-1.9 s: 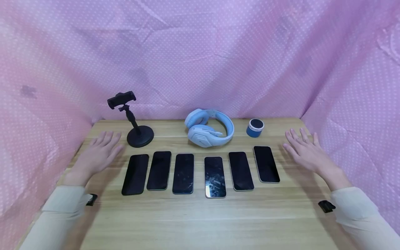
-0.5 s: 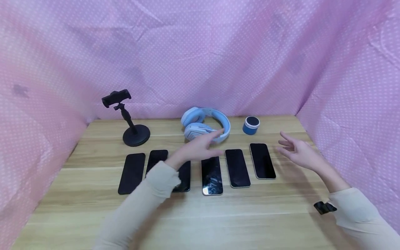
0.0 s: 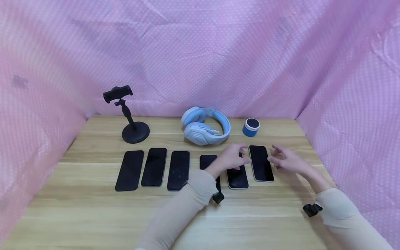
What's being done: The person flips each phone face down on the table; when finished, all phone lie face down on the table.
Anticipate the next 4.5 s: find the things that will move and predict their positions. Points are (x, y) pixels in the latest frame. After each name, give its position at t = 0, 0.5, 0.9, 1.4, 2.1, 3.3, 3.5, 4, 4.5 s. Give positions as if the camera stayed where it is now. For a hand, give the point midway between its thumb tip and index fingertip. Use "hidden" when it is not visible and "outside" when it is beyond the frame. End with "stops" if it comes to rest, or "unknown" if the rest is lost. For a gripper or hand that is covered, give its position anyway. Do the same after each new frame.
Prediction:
left hand: (249, 154) (254, 159) (256, 161) (257, 161) (258, 163) (259, 162) (260, 162) (261, 162) (263, 162)

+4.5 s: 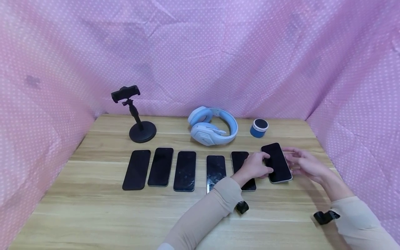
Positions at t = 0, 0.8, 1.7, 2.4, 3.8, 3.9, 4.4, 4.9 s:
left hand: (272, 164) (277, 163) (275, 155) (268, 151) (264, 157) (265, 158) (267, 161) (267, 161)
right hand: (284, 155) (282, 152) (277, 155) (273, 156) (278, 157) stops

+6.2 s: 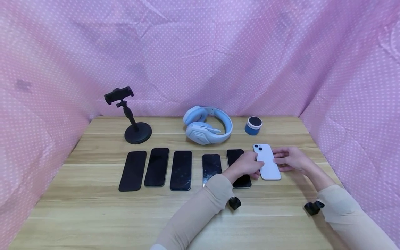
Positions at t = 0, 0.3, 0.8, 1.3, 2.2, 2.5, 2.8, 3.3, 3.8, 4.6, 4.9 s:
left hand: (261, 160) (258, 157) (239, 151) (231, 157) (234, 163) (235, 164) (238, 165) (238, 165) (237, 164) (237, 160) (238, 159)
right hand: (273, 157) (272, 155) (258, 156) (249, 162) (246, 163) (246, 163) (246, 162) (247, 162) (248, 161) (249, 157) (250, 156)

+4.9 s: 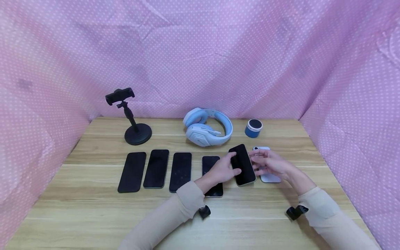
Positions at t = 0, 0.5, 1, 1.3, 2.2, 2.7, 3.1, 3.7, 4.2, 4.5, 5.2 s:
left hand: (238, 161) (242, 160) (245, 157) (245, 156) (243, 154) (241, 155) (240, 155) (237, 157) (235, 158) stops
right hand: (250, 158) (250, 156) (247, 158) (245, 158) (241, 156) (241, 157) (241, 158) (241, 159) (243, 161) stops

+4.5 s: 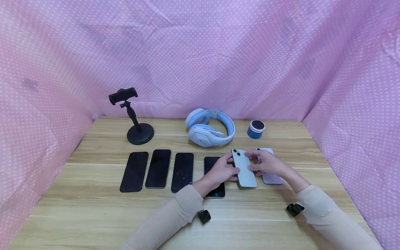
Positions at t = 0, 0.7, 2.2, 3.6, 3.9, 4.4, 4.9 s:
left hand: (237, 161) (236, 161) (217, 164) (210, 170) stops
right hand: (246, 162) (246, 162) (238, 163) (219, 168) (221, 168) stops

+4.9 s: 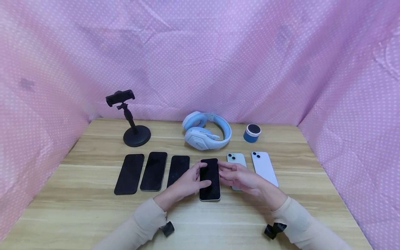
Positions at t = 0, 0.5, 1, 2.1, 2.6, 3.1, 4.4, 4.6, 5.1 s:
pink smartphone: (210, 180) (209, 179) (208, 178) (210, 175) stops
left hand: (207, 174) (208, 173) (208, 172) (210, 165) (212, 162) (212, 160) (206, 160) (205, 160) (202, 164)
right hand: (218, 168) (221, 163) (220, 163) (220, 160) (220, 158) (219, 158) (214, 163) stops

